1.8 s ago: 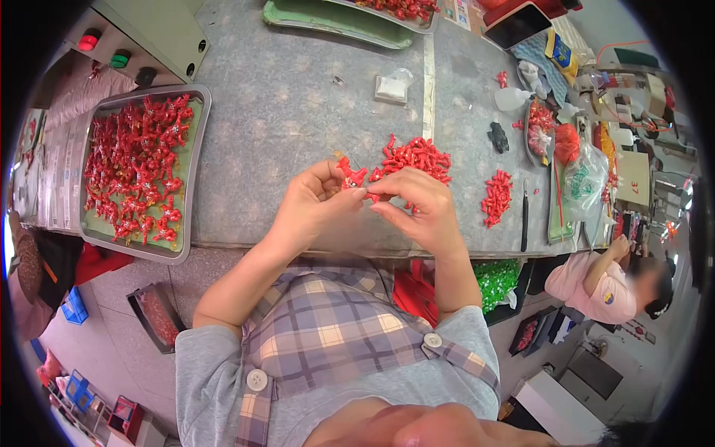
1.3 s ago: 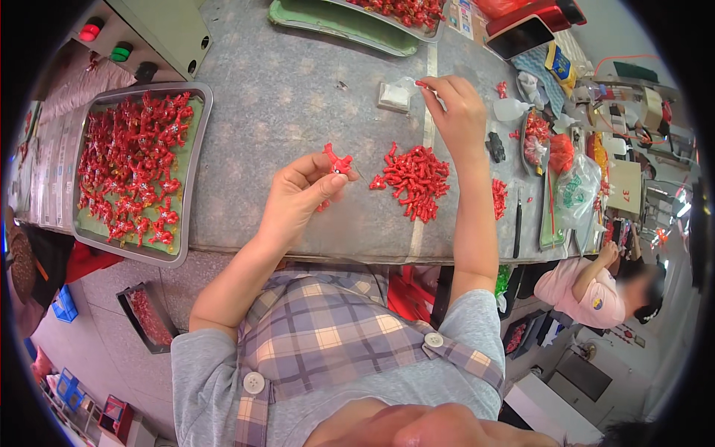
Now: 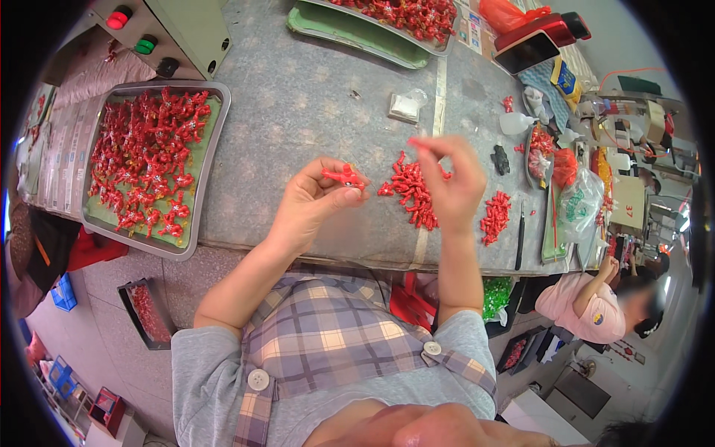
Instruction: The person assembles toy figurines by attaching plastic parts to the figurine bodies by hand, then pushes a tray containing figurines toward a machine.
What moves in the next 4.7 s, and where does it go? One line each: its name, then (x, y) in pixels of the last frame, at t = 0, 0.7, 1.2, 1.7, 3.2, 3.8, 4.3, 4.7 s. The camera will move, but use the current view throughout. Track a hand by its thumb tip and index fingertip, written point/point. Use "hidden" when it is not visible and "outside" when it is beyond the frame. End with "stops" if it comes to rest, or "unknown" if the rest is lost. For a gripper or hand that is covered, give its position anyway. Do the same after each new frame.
red toy figurine: (351, 179) (363, 197) (367, 208) (372, 207) (373, 222) (367, 229) (371, 227) (375, 224)
small red plastic limb: (416, 143) (380, 203) (384, 214) (386, 211) (386, 229) (382, 239) (385, 236) (387, 229)
left hand: (354, 190)/(350, 172) (366, 208)/(362, 189) (365, 217)/(368, 200) (369, 218)/(368, 196) (356, 219)/(356, 215) (343, 226)/(352, 219) (347, 226)/(354, 219) (354, 222)/(356, 216)
right hand: (421, 151)/(421, 142) (376, 206)/(382, 195) (377, 220)/(383, 205) (385, 216)/(387, 207) (380, 234)/(385, 224) (373, 242)/(382, 231) (375, 241)/(384, 232) (381, 235)/(385, 227)

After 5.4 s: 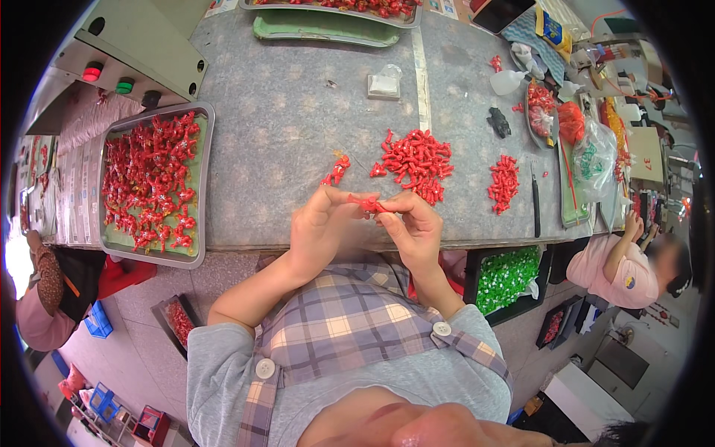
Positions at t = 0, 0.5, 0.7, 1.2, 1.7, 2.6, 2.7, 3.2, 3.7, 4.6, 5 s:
red toy figurine: (369, 205) (369, 205) (370, 205) (370, 205) (370, 204) (370, 204) (370, 204) (370, 204) (369, 206) (364, 221) (366, 220)
small red plastic limb: (382, 209) (382, 208) (382, 208) (382, 208) (382, 208) (382, 208) (382, 208) (383, 208) (381, 211) (378, 229) (381, 228)

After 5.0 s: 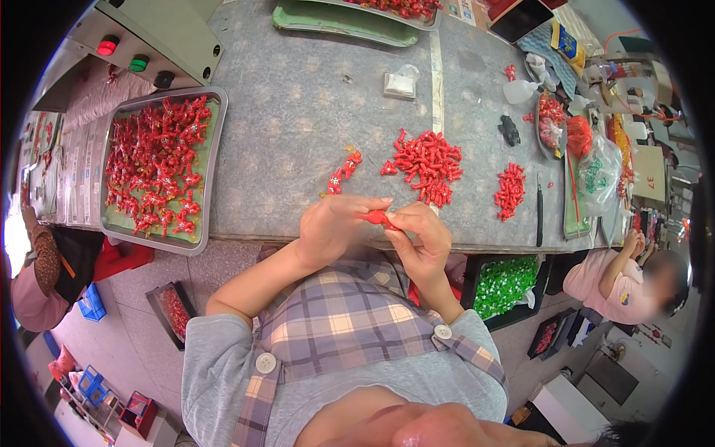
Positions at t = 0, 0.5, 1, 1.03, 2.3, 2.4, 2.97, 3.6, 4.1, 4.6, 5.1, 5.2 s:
red toy figurine: (375, 217) (381, 204) (377, 197) (379, 196) (181, 153) (131, 173) hidden hidden hidden hidden hidden hidden
small red plastic limb: (390, 226) (392, 203) (389, 198) (391, 197) (200, 151) (142, 169) hidden hidden hidden hidden hidden hidden
red toy figurine: (335, 183) (335, 183) (335, 183) (335, 183) (335, 183) (335, 183) (335, 183) (331, 178) (354, 178) (359, 176) (345, 169) (339, 171)
small red plastic limb: hidden hidden hidden hidden hidden hidden hidden hidden (383, 195) (387, 191) (426, 74) (422, 72)
left hand: (366, 219)/(364, 209) (367, 195)/(364, 193) (353, 181)/(367, 182) (355, 182)/(369, 182) (195, 162)/(171, 142) (145, 170)/(125, 162) (125, 169)/(112, 160) (339, 188)/(332, 159) (366, 188)/(362, 175) (371, 188)/(364, 175) (357, 174)/(346, 172) (353, 172)/(339, 173)
right hand: (381, 230)/(389, 218) (394, 209)/(391, 204) (395, 195)/(390, 199) (396, 194)/(391, 199) (406, 177)/(404, 161) (415, 176)/(412, 162) (414, 164)/(414, 155) (408, 177)/(407, 163) (379, 204)/(388, 189) (381, 196)/(386, 186) (431, 70)/(435, 67) (426, 68)/(431, 64)

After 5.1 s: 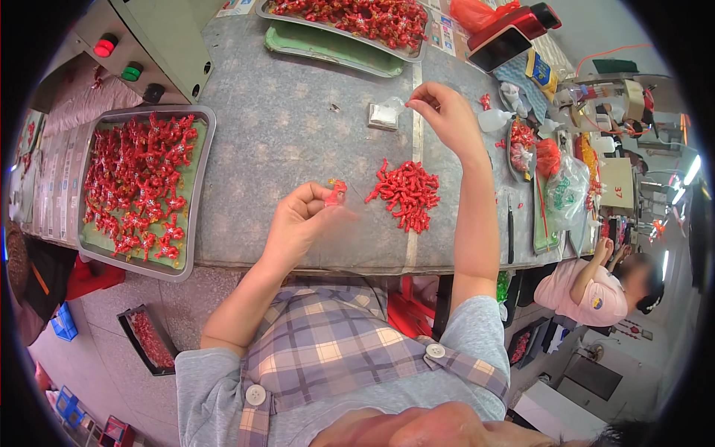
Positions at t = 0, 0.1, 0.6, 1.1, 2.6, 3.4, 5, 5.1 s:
red toy figurine: (332, 199) (326, 201) (321, 198) (316, 185) (354, 225) (361, 234) (363, 245) (363, 245)
small red plastic limb: (408, 105) (403, 103) (401, 101) (407, 103) (372, 229) (375, 233) (376, 245) (377, 245)
left hand: (344, 204)/(332, 201) (340, 202)/(325, 203) (334, 206)/(323, 203) (317, 187)/(332, 175) (355, 238)/(354, 217) (357, 242)/(357, 229) (362, 252)/(363, 243) (363, 252)/(364, 244)
right hand: (413, 102)/(417, 99) (408, 99)/(413, 96) (405, 99)/(408, 95) (410, 99)/(414, 96) (374, 229)/(378, 221) (377, 235)/(381, 228) (379, 249)/(383, 241) (379, 249)/(383, 241)

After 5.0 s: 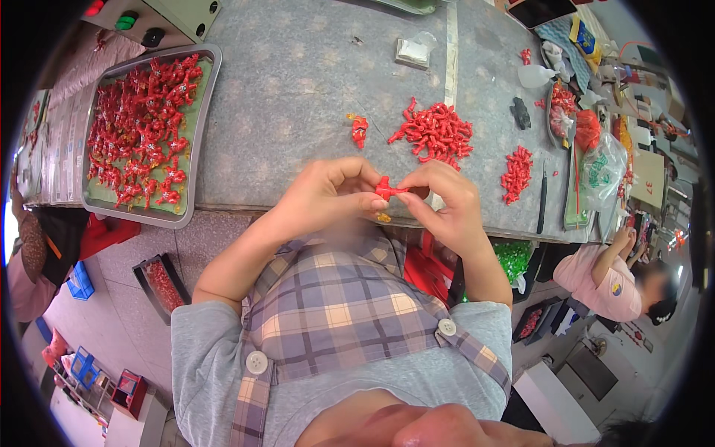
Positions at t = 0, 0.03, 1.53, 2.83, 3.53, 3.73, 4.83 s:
red toy figurine: (383, 190) (383, 190) (378, 209) (369, 204) stops
small red plastic limb: (399, 191) (399, 191) (388, 213) (377, 210) stops
left hand: (382, 199)/(383, 188) (383, 198)/(385, 190) (375, 222)/(375, 210) (367, 214)/(361, 204) stops
right hand: (402, 196)/(407, 187) (402, 197)/(407, 188) (395, 217)/(405, 216) (378, 211)/(391, 212) stops

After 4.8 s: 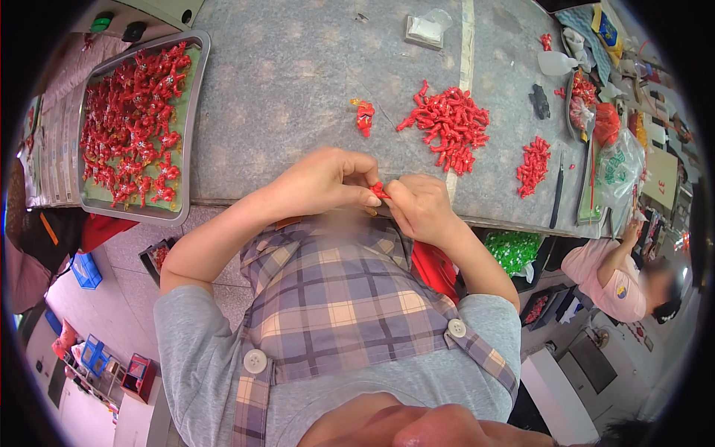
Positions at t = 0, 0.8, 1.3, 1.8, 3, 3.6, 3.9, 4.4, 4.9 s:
red toy figurine: (378, 190) (378, 190) (378, 189) (378, 190) (390, 199) (386, 185) (392, 193) (395, 181) (357, 130)
small red plastic limb: (385, 196) (385, 196) (386, 195) (386, 195) (399, 204) (399, 198) (400, 178) (392, 168) (345, 118)
left hand: (372, 203)/(367, 191) (371, 201)/(367, 192) (370, 200)/(367, 191) (371, 201)/(367, 191) (382, 204)/(387, 189) (380, 191)/(392, 177) (380, 188)/(408, 192) (395, 192)/(407, 189) (362, 138)/(372, 128)

